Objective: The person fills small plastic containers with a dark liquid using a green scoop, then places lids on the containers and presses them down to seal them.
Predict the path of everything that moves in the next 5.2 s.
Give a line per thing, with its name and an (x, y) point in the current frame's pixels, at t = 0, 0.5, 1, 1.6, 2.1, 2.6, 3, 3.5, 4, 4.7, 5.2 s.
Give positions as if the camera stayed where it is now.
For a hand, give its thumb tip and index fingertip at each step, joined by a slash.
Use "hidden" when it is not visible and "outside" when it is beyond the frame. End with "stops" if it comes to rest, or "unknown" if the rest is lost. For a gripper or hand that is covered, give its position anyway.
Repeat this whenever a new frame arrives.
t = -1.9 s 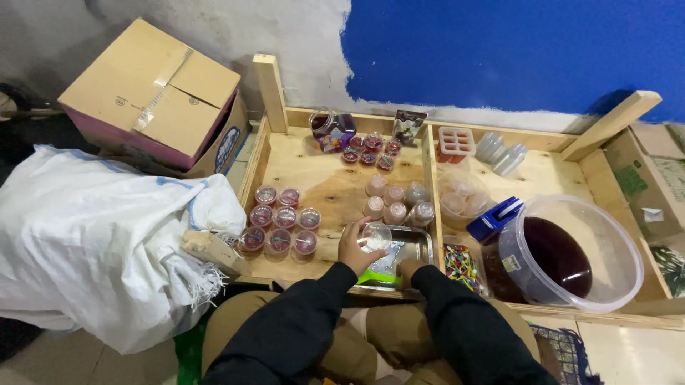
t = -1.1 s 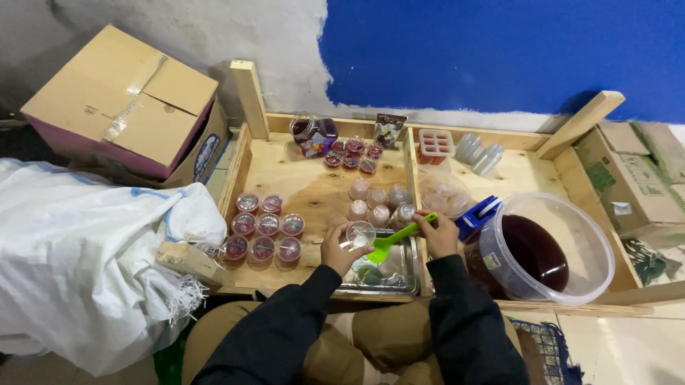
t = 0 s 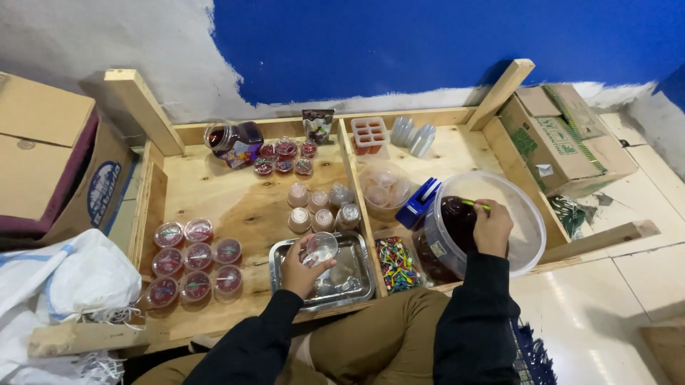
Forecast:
green plastic scoop: (471, 203) (461, 229) (467, 208) (458, 228) (467, 207) (461, 226) (465, 209) (463, 229) (475, 206) (458, 220) (463, 226)
right hand: (478, 203)/(480, 202) (457, 228)/(466, 229) (481, 199)/(480, 198) (453, 229)/(459, 231) (471, 203)/(472, 199) (454, 227)/(464, 231) (487, 197)/(483, 197) (460, 228)/(470, 231) (491, 200)/(492, 199) (471, 202)/(466, 208) (457, 225)/(462, 225)

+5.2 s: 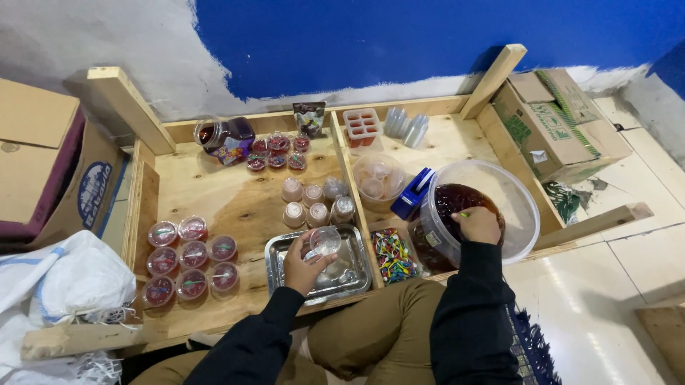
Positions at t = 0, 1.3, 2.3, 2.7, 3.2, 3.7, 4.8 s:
green plastic scoop: (460, 215) (454, 217) (456, 216) (482, 215) (497, 210) (413, 210) (321, 237)
small clear plastic cup: (323, 242) (325, 242) (325, 243) (320, 242) (294, 255) stops
left hand: (338, 258)/(314, 231) (340, 258)/(316, 230) (338, 259)/(315, 230) (334, 258)/(310, 231) (307, 271)/(282, 244) (309, 268)/(285, 243) (306, 262)/(278, 240)
right hand: (454, 214)/(459, 214) (468, 193)/(461, 204) (476, 192)/(466, 204) (529, 197)/(508, 210) (561, 205)/(544, 204) (482, 197)/(455, 209) (375, 225)/(358, 231)

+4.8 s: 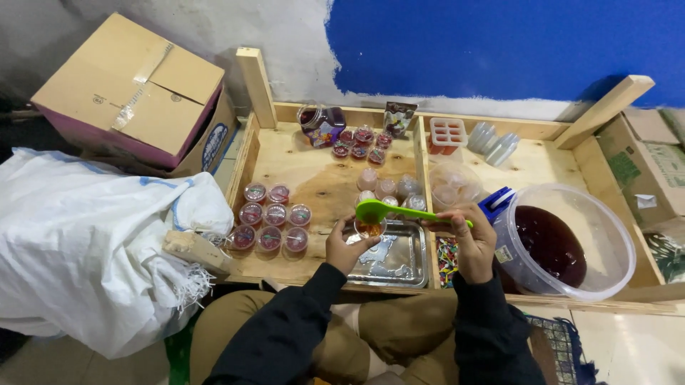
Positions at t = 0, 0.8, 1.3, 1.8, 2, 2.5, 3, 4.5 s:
green plastic scoop: (407, 213) (573, 206) (561, 239) (588, 235) (593, 226) (491, 208) (421, 214) (477, 193)
small clear plastic cup: (369, 227) (385, 224) (386, 227) (386, 225) (386, 225) stops
left hand: (379, 239)/(356, 215) (395, 239)/(374, 214) (396, 242)/(375, 217) (394, 240)/(379, 217) (393, 240)/(378, 216) (393, 239)/(377, 213) (392, 236)/(370, 210) (392, 234)/(369, 208)
right hand: (461, 212)/(441, 215) (629, 225)/(608, 219) (598, 221)/(578, 231) (662, 250)/(640, 242) (672, 246)/(638, 237) (570, 212)/(531, 213) (487, 211)/(460, 218) (540, 216)/(513, 214)

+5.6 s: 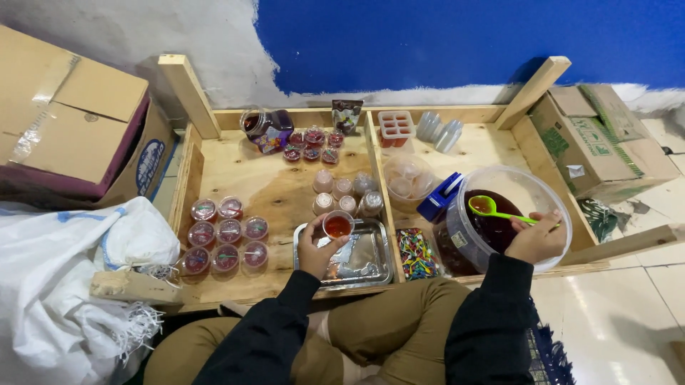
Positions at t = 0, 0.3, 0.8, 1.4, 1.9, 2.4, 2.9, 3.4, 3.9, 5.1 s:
green plastic scoop: (507, 216) (518, 205) (444, 196) (374, 212) (374, 209) (374, 208) (374, 207) (388, 220) (355, 267) (360, 264)
right hand: (559, 215)/(541, 211) (580, 217)/(559, 210) (522, 198)/(492, 202) (437, 202)/(410, 211) (437, 205)/(410, 212) (439, 211)/(412, 217) (435, 213)/(407, 220) (430, 191)/(411, 205) (374, 235)/(378, 241) (350, 233)/(348, 230)

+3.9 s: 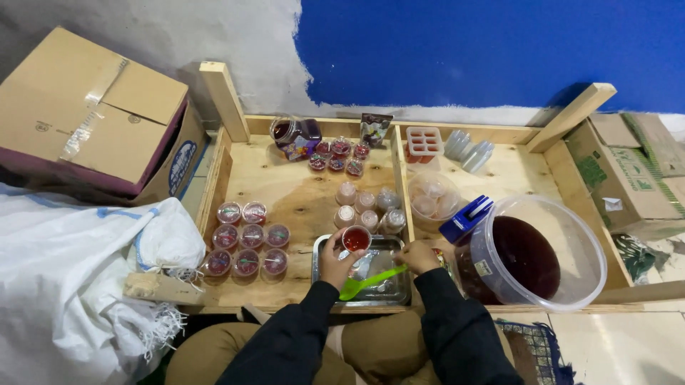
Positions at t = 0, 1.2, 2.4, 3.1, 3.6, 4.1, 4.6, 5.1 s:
clear round plastic lid: hidden hidden hidden (431, 188) (361, 220) (358, 242) (360, 250) (360, 251)
left hand: (365, 252)/(345, 229) (364, 264)/(355, 240) (428, 195)/(429, 187) (424, 183)/(425, 179) (354, 228)/(350, 222) (350, 249)/(345, 239) (355, 256)/(349, 246) (354, 260)/(349, 249)
right hand: (396, 253)/(399, 258) (371, 247)/(369, 244) (442, 198)/(442, 190) (434, 187)/(438, 184) (371, 220)/(373, 212) (367, 239)/(369, 232) (370, 241)/(370, 239) (369, 246)/(368, 242)

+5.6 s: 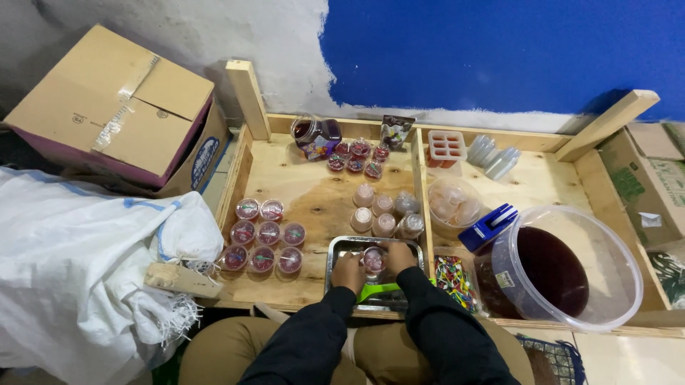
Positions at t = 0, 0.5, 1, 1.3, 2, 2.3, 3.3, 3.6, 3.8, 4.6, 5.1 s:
right hand: (382, 255)/(379, 244) (381, 266)/(378, 253) (382, 263)/(379, 252) (379, 263)/(379, 255) (378, 256)/(381, 259) (378, 257)/(379, 259) (379, 257)/(383, 259) (380, 262)/(386, 261) (380, 262)/(387, 258) (380, 267)/(382, 257) (383, 264)/(377, 246)

